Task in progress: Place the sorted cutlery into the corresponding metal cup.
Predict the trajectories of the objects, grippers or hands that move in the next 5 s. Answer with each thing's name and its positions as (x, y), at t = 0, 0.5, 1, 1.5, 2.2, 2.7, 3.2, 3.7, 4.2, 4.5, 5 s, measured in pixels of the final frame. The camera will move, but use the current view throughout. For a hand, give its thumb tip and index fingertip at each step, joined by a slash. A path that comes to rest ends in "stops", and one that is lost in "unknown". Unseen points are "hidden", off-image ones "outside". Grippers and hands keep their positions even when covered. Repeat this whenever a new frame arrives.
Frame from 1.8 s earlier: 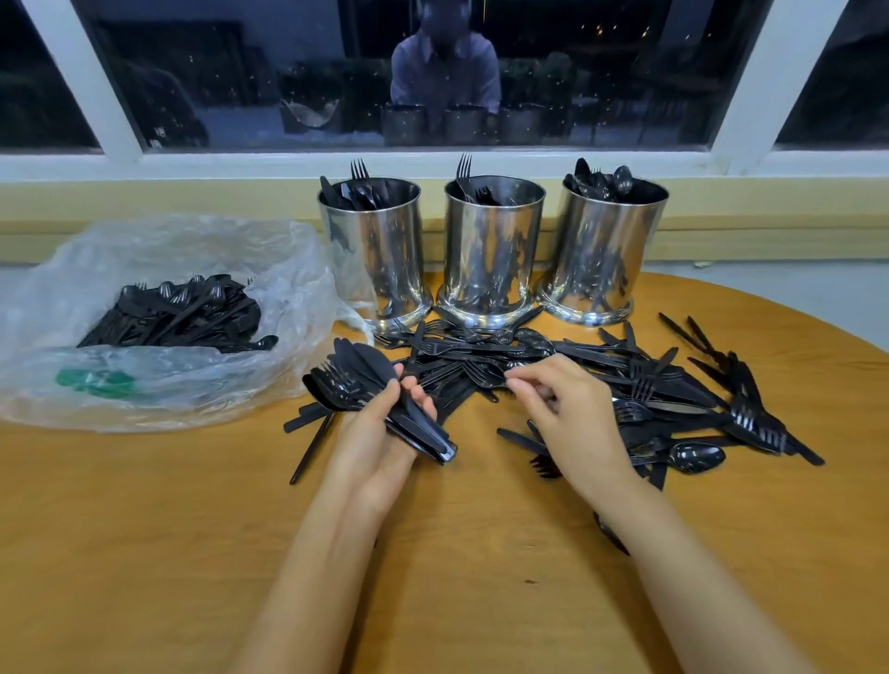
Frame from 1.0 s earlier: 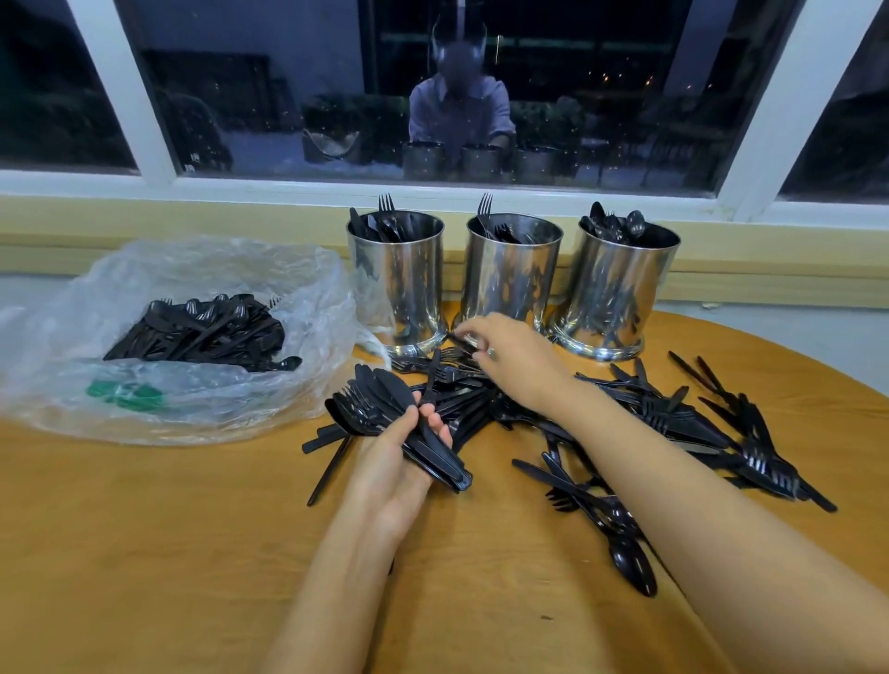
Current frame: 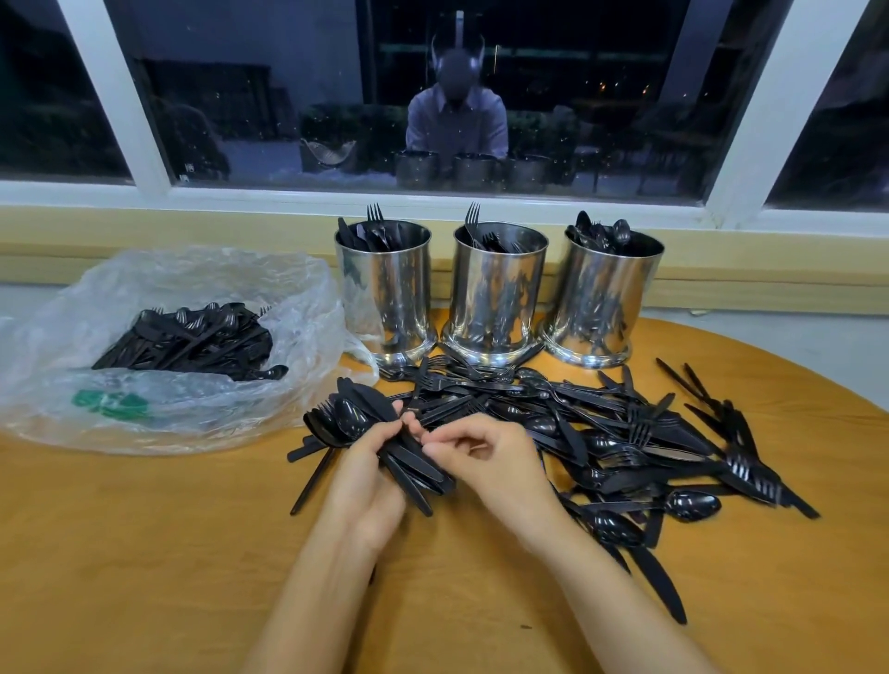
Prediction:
bunch of black plastic cutlery: (375, 439) (375, 436) (375, 436) (387, 439) (369, 426) (375, 429) (383, 431) (395, 433) (375, 431) (379, 434) (384, 435)
black plastic fork: hidden hidden (489, 377) (410, 398) (385, 443) (391, 442) (399, 446) hidden hidden hidden hidden
black plastic knife: hidden hidden hidden hidden hidden hidden (488, 366) (406, 408) hidden hidden hidden
black plastic fork: hidden hidden hidden hidden hidden hidden (509, 455) (509, 455) (509, 454) (503, 457) (521, 389)
left hand: (405, 416)/(409, 397) (402, 412)/(407, 397) (403, 413)/(409, 397) (407, 407)/(426, 400) (392, 407)/(400, 387) (398, 409)/(408, 388) (410, 413)/(419, 394) (417, 407)/(435, 397) (395, 411)/(404, 392) (401, 413)/(409, 394) (406, 414)/(415, 396)
right hand: (427, 448)/(422, 443) (495, 376)/(487, 366) (498, 384)/(496, 371) (447, 425)/(443, 423) (499, 400)/(495, 399) (516, 424)/(520, 416) (512, 381)/(500, 368) (429, 440)/(428, 432) (526, 451)/(526, 452) (518, 456)/(510, 445) (520, 396)/(518, 392)

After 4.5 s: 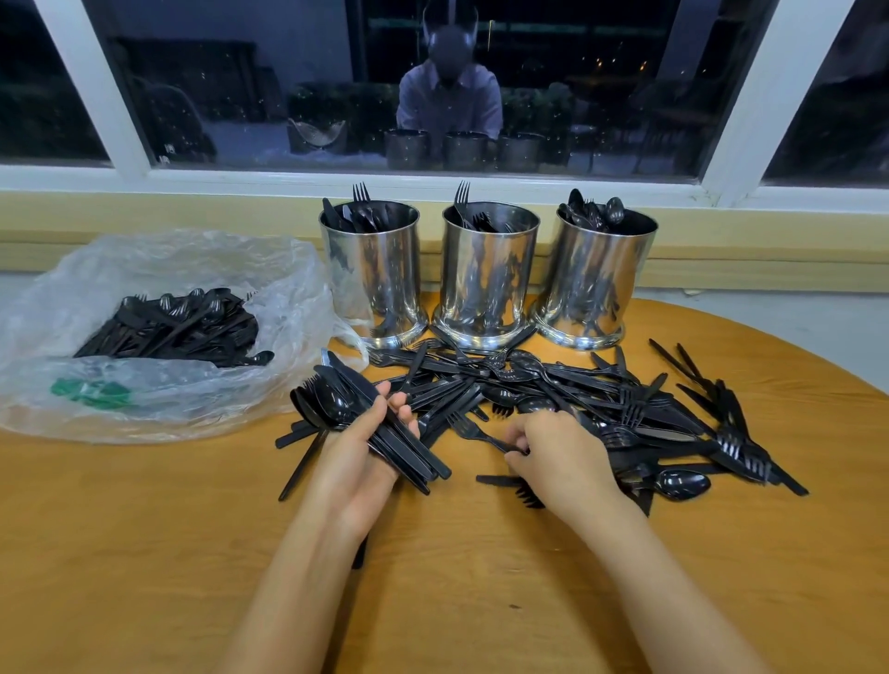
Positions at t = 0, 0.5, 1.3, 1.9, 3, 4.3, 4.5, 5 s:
bunch of black plastic cutlery: (367, 420) (372, 420) (328, 405) (328, 409) (370, 413) (331, 412) (329, 411) (379, 421)
black plastic fork: (493, 441) (510, 372) hidden hidden hidden hidden hidden hidden
black plastic knife: hidden hidden (447, 415) (429, 456) (381, 410) hidden hidden hidden
black plastic knife: hidden hidden hidden hidden hidden (417, 475) (423, 468) (408, 386)
left hand: (389, 398)/(398, 379) (394, 399)/(403, 381) (350, 380)/(359, 370) (351, 382)/(360, 375) (391, 390)/(397, 382) (346, 381)/(351, 380) (346, 382)/(353, 379) (404, 396)/(419, 385)
right hand: (509, 439)/(501, 428) (509, 378)/(507, 375) (479, 400)/(460, 384) (447, 426)/(441, 417) (423, 425)/(415, 412) (458, 450)/(451, 451) (470, 414)/(457, 411) (442, 417)/(440, 410)

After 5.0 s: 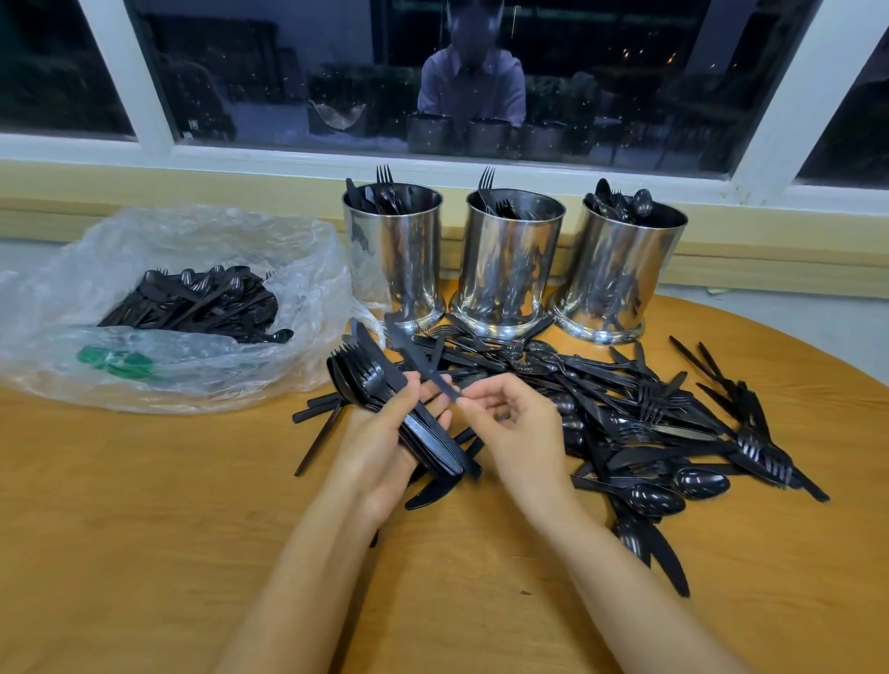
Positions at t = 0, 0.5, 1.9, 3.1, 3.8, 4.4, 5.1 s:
bunch of black plastic cutlery: (397, 403) (360, 391) (360, 395) (379, 394) (350, 389) (368, 395) (391, 409)
black plastic knife: (447, 479) (455, 468) (377, 391) hidden hidden hidden hidden
left hand: (423, 380)/(438, 370) (384, 367)/(388, 356) (384, 371)/(396, 373) (398, 376)/(412, 372) (373, 377)/(383, 373) (395, 373)/(395, 363) (419, 377)/(424, 389)
right hand: (460, 403)/(459, 395) (498, 426)/(477, 412) (485, 406)/(474, 397) (451, 422)/(443, 419) (461, 394)/(450, 383) (516, 385)/(501, 369) (434, 430)/(425, 425)

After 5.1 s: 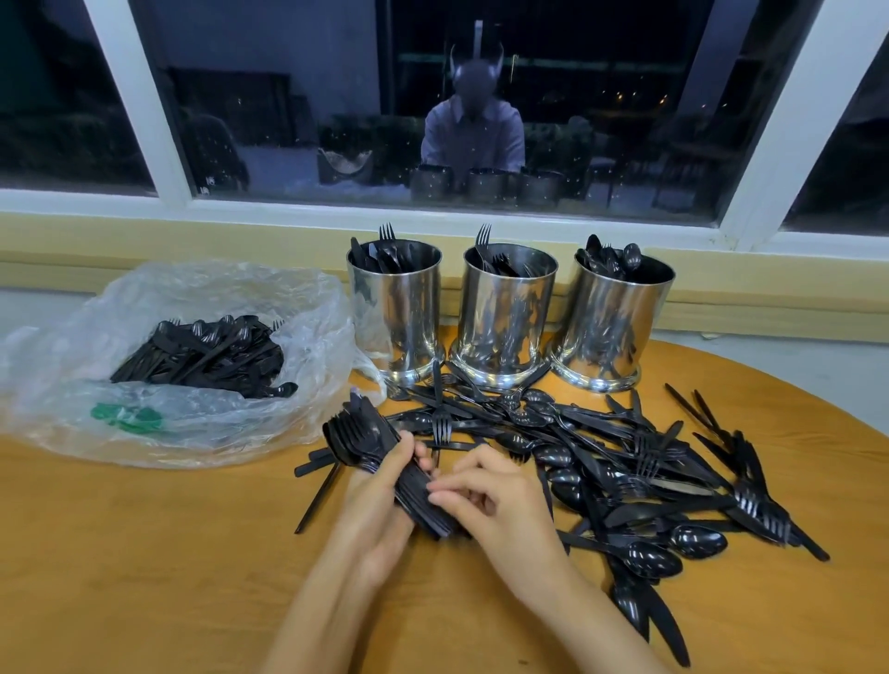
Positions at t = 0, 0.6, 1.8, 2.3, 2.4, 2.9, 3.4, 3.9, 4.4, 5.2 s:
bunch of black plastic cutlery: (390, 466) (467, 433) (349, 332) (368, 338) (376, 346) (428, 382) (462, 383) (435, 384) (419, 346) (384, 338)
bunch of black plastic knives: hidden (495, 419) (409, 190) (380, 257) stops
bunch of black plastic forks: hidden hidden hidden hidden hidden (438, 372) (481, 376) (567, 215) (510, 264) (510, 264)
black plastic fork: (388, 240) (388, 240) (388, 240) (388, 240) (388, 240) (388, 240) (388, 240) (388, 240) (388, 240) (477, 146)
left hand: (417, 434)/(422, 445) (503, 407)/(508, 401) (369, 306)/(384, 307) (393, 309)/(408, 308) (405, 316)/(419, 314) (464, 351)/(480, 354) (494, 337)/(530, 363) (474, 335)/(471, 368) (424, 317)/(443, 319) (390, 310)/(412, 312)
right hand: (431, 488)/(422, 484) (461, 337)/(468, 376) (415, 112)/(418, 139) (403, 201)/(406, 216) (403, 222)/(395, 240) (419, 306)/(418, 318) (456, 321)/(468, 332) (586, 163)/(594, 186) (484, 238)/(507, 208) (500, 78)/(489, 90)

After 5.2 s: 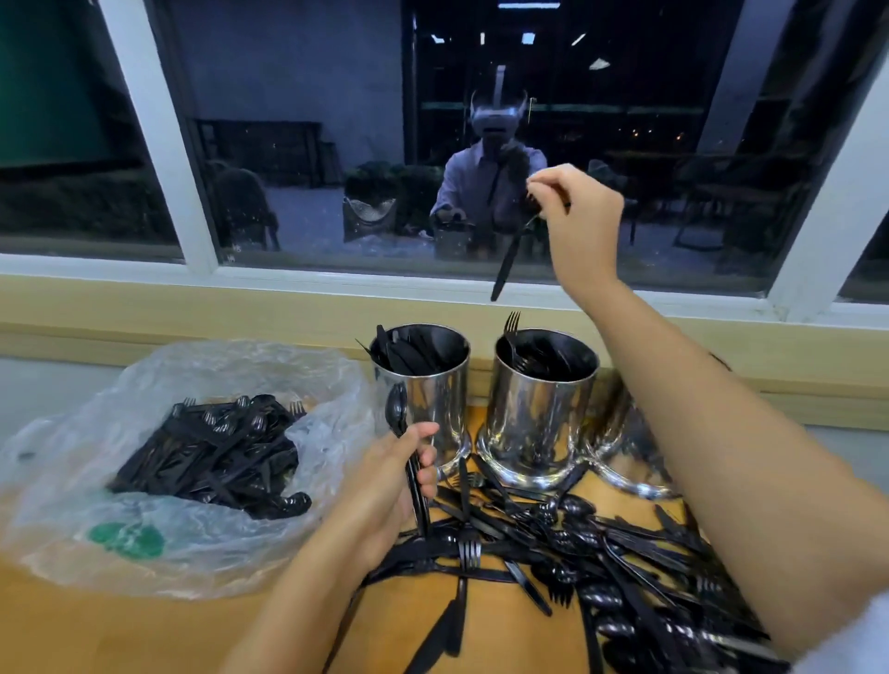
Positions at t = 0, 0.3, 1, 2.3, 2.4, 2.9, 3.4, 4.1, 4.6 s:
bunch of black plastic cutlery: (410, 459) (477, 476) (648, 416) hidden hidden hidden hidden hidden hidden
pile of black plastic cutlery: (597, 563) (597, 563) (597, 563) (628, 622) (617, 616) (603, 654) (592, 672) outside (608, 669)
left hand: (416, 426)/(440, 426) (488, 438)/(512, 437) (609, 476)/(615, 454) (589, 567)/(555, 530) (551, 526)/(521, 499) (542, 597)/(517, 538) (521, 664)/(483, 587) (549, 589)/(543, 562) (533, 577)/(540, 569)
right hand: (539, 182)/(527, 192) (560, 337)/(557, 324) (684, 344)/(671, 347) (721, 598)/(687, 561) (684, 566)/(665, 530) (662, 614)/(629, 560) (695, 668)/(689, 593) (639, 579)/(631, 553) (652, 568)/(646, 569)

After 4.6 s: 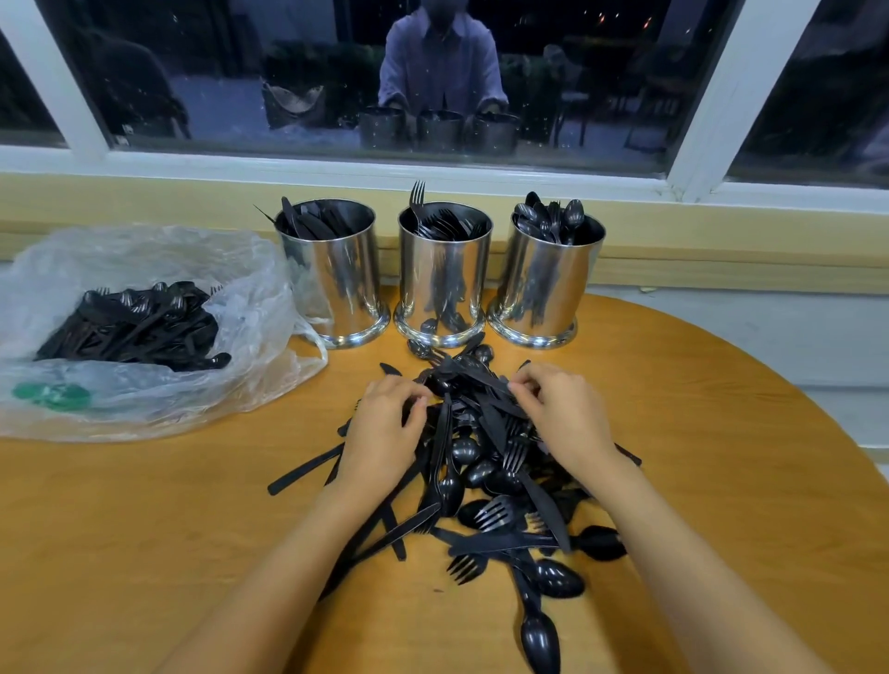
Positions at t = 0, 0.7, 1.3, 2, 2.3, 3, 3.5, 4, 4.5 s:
pile of black plastic cutlery: (476, 452) (470, 470) stops
black plastic fork: hidden (367, 392) (358, 398) (376, 448) (440, 502) (316, 386) (300, 394) (379, 421) (391, 430)
black plastic spoon: (436, 357) (433, 355) (426, 339) (374, 504) (410, 535) (294, 409) (279, 410) (353, 440) (360, 440)
black plastic fork: hidden hidden hidden hidden (350, 475) (350, 475) (348, 450) (361, 454) (370, 447)
left hand: (421, 394)/(429, 391) (374, 384)/(394, 379) (372, 386)/(396, 381) (402, 440)/(435, 447) (475, 497)/(494, 519) (317, 383)/(342, 379) (301, 387)/(327, 378) (387, 419)/(414, 421) (395, 418)/(428, 417)
right hand: (514, 380)/(511, 383) (441, 354)/(446, 347) (424, 344)/(425, 344) (397, 487)/(395, 488) (408, 446)/(401, 442) (408, 405)/(400, 395) (402, 417)/(388, 394) (379, 371)/(377, 370) (390, 368)/(390, 364)

